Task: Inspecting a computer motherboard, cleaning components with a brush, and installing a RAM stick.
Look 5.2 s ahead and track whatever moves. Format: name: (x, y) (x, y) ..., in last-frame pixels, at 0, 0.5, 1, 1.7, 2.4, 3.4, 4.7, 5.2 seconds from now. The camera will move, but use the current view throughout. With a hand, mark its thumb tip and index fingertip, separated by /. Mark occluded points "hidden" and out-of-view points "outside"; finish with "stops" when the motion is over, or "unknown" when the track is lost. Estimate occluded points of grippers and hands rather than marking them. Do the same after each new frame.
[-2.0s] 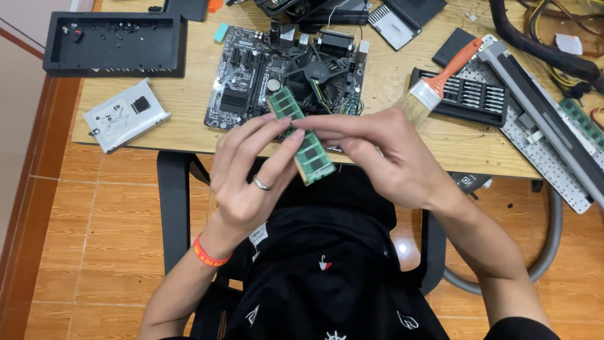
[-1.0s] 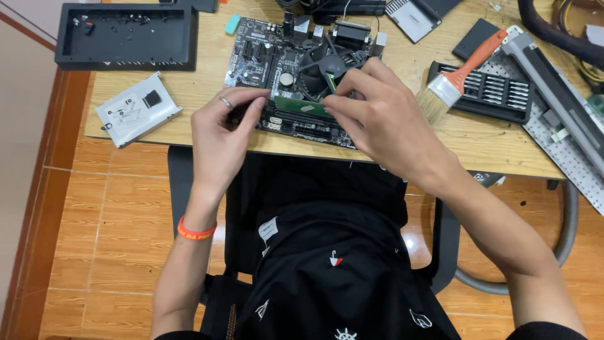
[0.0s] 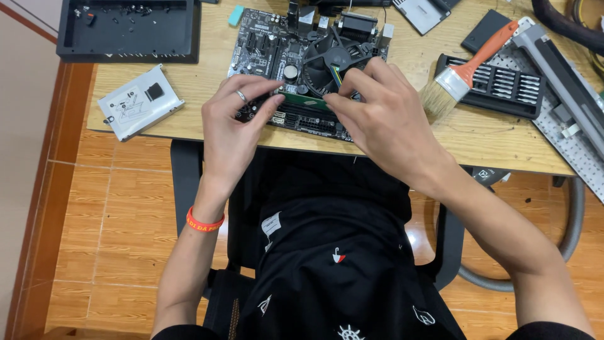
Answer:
green RAM stick: (310, 102) (326, 108) (324, 109) (323, 108) (323, 109) (323, 112) (319, 108) (319, 108)
left hand: (281, 99)/(278, 81) (284, 102)/(286, 89) (284, 100)/(286, 89) (284, 98)/(286, 89) (284, 99)/(286, 89) (295, 135)/(293, 98) (292, 126)/(293, 87) (277, 112)/(289, 89)
right hand: (337, 116)/(328, 100) (397, 81)/(383, 71) (377, 118)/(378, 107) (372, 120)/(375, 112) (371, 121)/(372, 114) (382, 143)/(366, 124) (510, 114)/(498, 98) outside

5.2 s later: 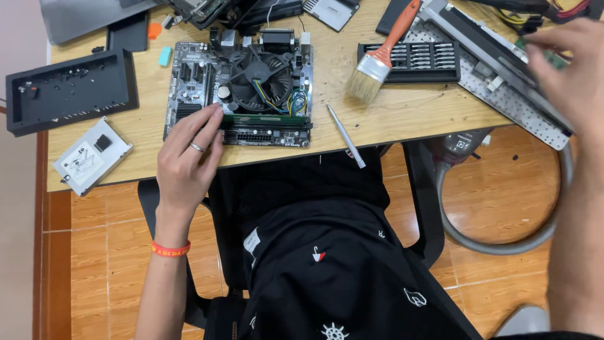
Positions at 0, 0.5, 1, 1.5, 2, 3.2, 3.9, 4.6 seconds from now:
green RAM stick: (552, 58) (558, 57) (557, 55) (572, 12) (445, 68) (258, 135) (246, 131) (237, 132)
left hand: (219, 133)/(221, 110) (218, 135)/(223, 111) (216, 136)/(219, 112) (217, 138)/(220, 113) (220, 135)/(220, 111) (257, 161)/(248, 147) (226, 134)/(210, 114) (186, 124)/(186, 115)
right hand: (541, 61)/(535, 50) (537, 54)/(550, 37) (534, 49)/(548, 40) (561, 3)/(568, 5) (437, 40)/(436, 23) (293, 121)/(289, 93) (308, 133)/(308, 125) (291, 133)/(290, 125)

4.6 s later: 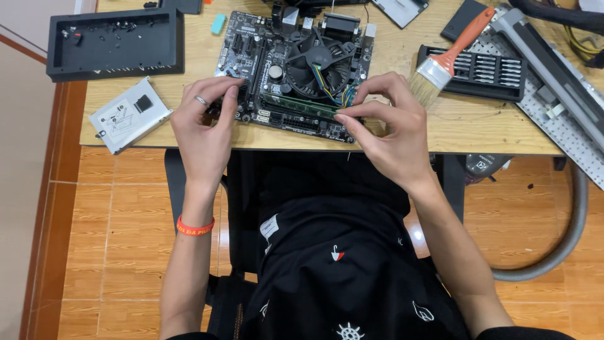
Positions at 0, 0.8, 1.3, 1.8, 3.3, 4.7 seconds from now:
green RAM stick: (300, 107) (302, 106) (302, 105) (303, 108) (311, 110) (312, 115)
left hand: (237, 90)/(239, 80) (239, 90)/(242, 82) (240, 92)/(243, 83) (260, 112)/(267, 84) (279, 136)/(281, 100) (279, 137)/(290, 100)
right hand: (342, 120)/(345, 111) (346, 117)/(348, 108) (345, 115)/(346, 106) (344, 117)/(344, 106) (370, 132)/(353, 117) (373, 138)/(352, 119)

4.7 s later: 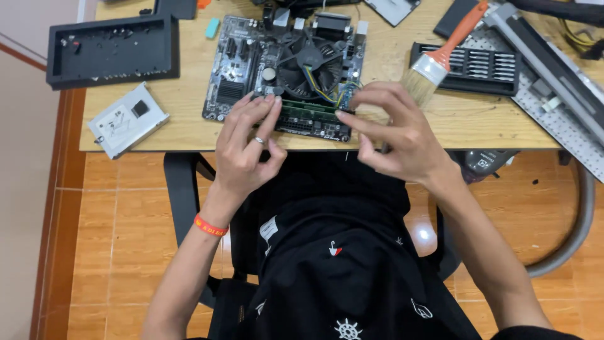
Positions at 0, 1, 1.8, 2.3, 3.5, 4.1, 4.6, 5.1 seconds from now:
paintbrush with orange handle: (439, 58) (439, 58) (439, 55) (433, 36) (300, 79) (298, 85) (297, 89) (273, 91)
left hand: (271, 136)/(279, 99) (296, 139)/(312, 103) (297, 138)/(317, 102) (296, 137)/(310, 100) (244, 119)/(239, 81) (247, 117)/(240, 79) (250, 115)/(258, 96) (251, 114)/(253, 91)
right hand: (364, 133)/(342, 115) (386, 117)/(371, 106) (451, 68)/(442, 39) (447, 47)/(441, 31) (333, 82)/(290, 61) (320, 91)/(288, 64) (336, 86)/(295, 71) (302, 94)/(288, 80)

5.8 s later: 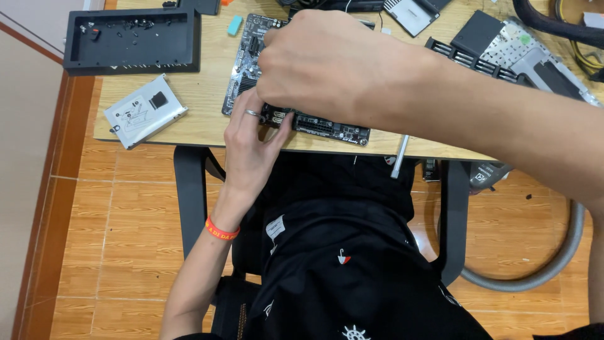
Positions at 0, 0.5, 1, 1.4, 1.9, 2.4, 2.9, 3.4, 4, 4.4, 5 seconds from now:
paintbrush with orange handle: (307, 100) (317, 106) (355, 108) (334, 102) (311, 96) (300, 82) (303, 76) (307, 72) (303, 73) (312, 70) (308, 78)
left hand: (290, 117)/(271, 85) (289, 115)/(272, 72) (287, 113)/(275, 75) (286, 114)/(276, 77) (300, 118)/(286, 87) (310, 106)/(294, 58) (288, 100)/(285, 79) (278, 93)/(277, 73) (286, 115)/(292, 45) (283, 96)/(281, 86) (273, 92)/(275, 84)
right hand: (299, 91)/(305, 84) (322, 88)/(325, 76) (372, 81)/(389, 82) (323, 93)/(324, 84) (345, 72)/(358, 73) (337, 61)/(303, 47) (324, 88)/(294, 58) (322, 86)/(299, 51) (321, 91)/(293, 55) (329, 83)/(303, 47) (325, 92)/(299, 56)

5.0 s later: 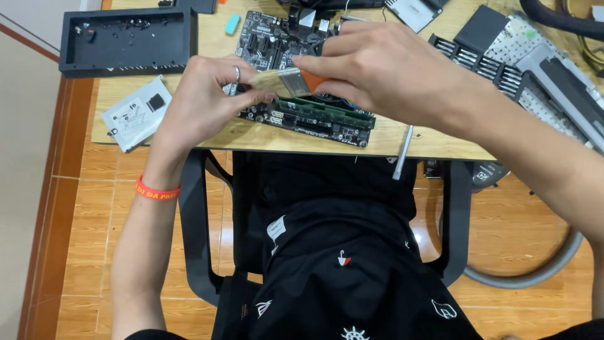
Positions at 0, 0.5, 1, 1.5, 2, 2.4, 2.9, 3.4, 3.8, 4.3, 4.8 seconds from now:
paintbrush with orange handle: (305, 80) (307, 86) (310, 89) (313, 91) (315, 92) (314, 93) (316, 95) (316, 95) (316, 96) (303, 100) (302, 100)
left hand: (270, 95)/(272, 86) (270, 96)/(269, 90) (270, 98)/(270, 92) (286, 113)/(285, 67) (279, 95)/(284, 84) (281, 103)/(280, 87) (282, 104)/(279, 93) (290, 102)/(288, 89) (284, 104)/(292, 92) (287, 99)/(291, 80) (286, 104)/(284, 96)
right hand: (322, 95)/(296, 59) (324, 99)/(300, 64) (324, 102)/(302, 67) (326, 105)/(310, 74) (327, 105)/(310, 73) (344, 98)/(309, 70) (354, 95)/(314, 70) (361, 92)/(318, 69) (360, 91)/(316, 71) (345, 96)/(339, 90) (349, 95)/(339, 88)

